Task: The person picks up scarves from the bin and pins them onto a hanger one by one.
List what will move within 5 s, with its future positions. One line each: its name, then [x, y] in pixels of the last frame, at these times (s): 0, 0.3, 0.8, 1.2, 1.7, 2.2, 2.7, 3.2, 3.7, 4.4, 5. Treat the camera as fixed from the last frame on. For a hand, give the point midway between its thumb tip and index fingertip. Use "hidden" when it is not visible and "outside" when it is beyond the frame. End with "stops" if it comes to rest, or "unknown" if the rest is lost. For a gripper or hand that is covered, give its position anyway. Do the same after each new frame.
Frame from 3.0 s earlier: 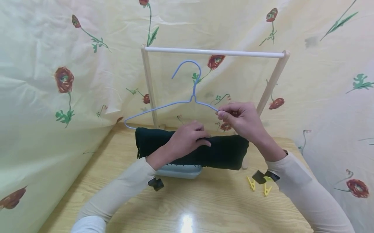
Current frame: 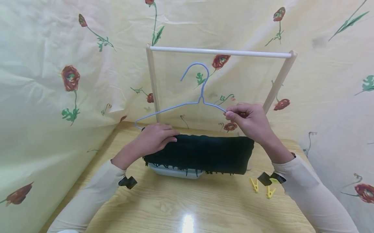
dark green fringed scarf: [198, 153] [198, 152] [199, 151] [198, 150] [198, 150] [196, 152] [196, 152] [195, 152] [195, 151] [197, 150] [192, 146]
left hand: [184, 138] [183, 138] [173, 135] [172, 135] [168, 111] [179, 108] [179, 113] [178, 115] [177, 112] [179, 110] [176, 108]
right hand: [232, 114] [233, 113] [236, 110] [234, 110] [234, 111] [232, 113] [231, 113] [230, 113] [230, 113] [232, 112] [253, 110]

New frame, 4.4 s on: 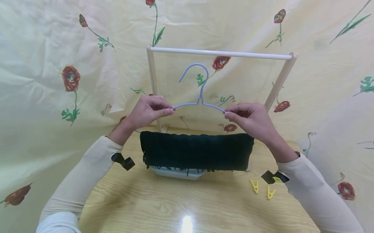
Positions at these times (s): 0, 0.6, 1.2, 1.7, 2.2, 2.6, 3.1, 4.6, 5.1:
blue wire hanger: [200, 100] [196, 98] [194, 98] [195, 98] [195, 98] [196, 96] [196, 95] [197, 93] [197, 92]
dark green fringed scarf: [196, 151] [192, 148] [190, 148] [190, 147] [191, 149] [191, 148] [191, 148] [191, 147] [192, 145]
yellow clothespin: [270, 193] [270, 193] [270, 193] [270, 193] [270, 193] [270, 193] [270, 193] [268, 174] [266, 160]
left hand: [179, 111] [176, 109] [174, 108] [174, 109] [173, 108] [173, 106] [172, 105] [173, 104] [174, 102]
right hand: [231, 114] [253, 112] [278, 128] [280, 155] [279, 175] [278, 186] [274, 190] [275, 174] [276, 160]

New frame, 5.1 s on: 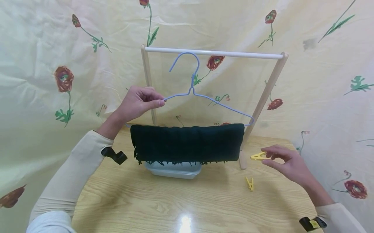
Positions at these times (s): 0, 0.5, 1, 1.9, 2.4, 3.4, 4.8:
blue wire hanger: [192, 91] [191, 90] [193, 91] [195, 90] [198, 90] [199, 91] [201, 90]
dark green fringed scarf: [188, 144] [186, 143] [188, 143] [189, 141] [190, 142] [192, 143] [194, 140]
yellow clothespin: [259, 157] [255, 146] [248, 138] [222, 123] [198, 117] [165, 120] [151, 126]
left hand: [169, 102] [168, 102] [170, 102] [174, 101] [177, 100] [179, 101] [181, 101]
right hand: [269, 157] [266, 144] [261, 136] [232, 120] [210, 113] [175, 117] [157, 121]

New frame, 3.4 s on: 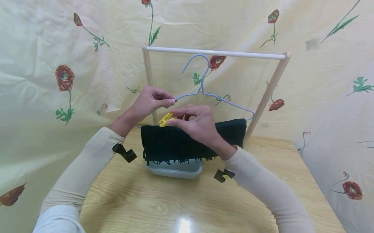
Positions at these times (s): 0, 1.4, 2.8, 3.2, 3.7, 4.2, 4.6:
blue wire hanger: [201, 91] [202, 90] [198, 92] [197, 91] [193, 91] [191, 91] [190, 91]
dark green fringed scarf: [193, 144] [195, 140] [192, 142] [190, 141] [187, 143] [184, 140] [183, 141]
yellow clothespin: [166, 120] [152, 126] [147, 124] [144, 124] [139, 122] [137, 121] [135, 121]
left hand: [180, 101] [182, 101] [178, 102] [177, 101] [171, 101] [169, 101] [168, 100]
right hand: [176, 117] [158, 121] [153, 126] [167, 124] [203, 122] [241, 136] [256, 153]

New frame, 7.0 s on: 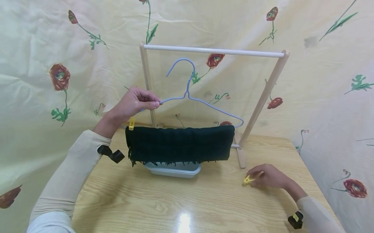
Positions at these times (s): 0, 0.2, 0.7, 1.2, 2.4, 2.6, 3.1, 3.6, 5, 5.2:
yellow clothespin: [248, 180] [249, 177] [250, 171] [254, 164] [259, 142] [259, 138] [256, 130] [253, 127] [238, 129] [237, 129]
right hand: [255, 180] [255, 177] [258, 172] [262, 164] [270, 141] [270, 139] [268, 130] [265, 126] [248, 128] [247, 128]

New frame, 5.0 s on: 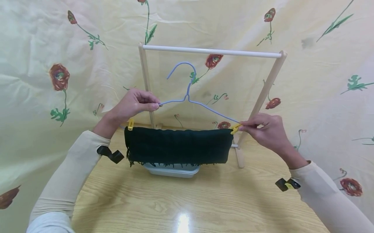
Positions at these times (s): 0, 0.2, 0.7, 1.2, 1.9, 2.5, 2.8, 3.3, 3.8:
right hand: [247, 128] [245, 128] [243, 131] [240, 130] [246, 123] [241, 110] [232, 103] [215, 108] [211, 112]

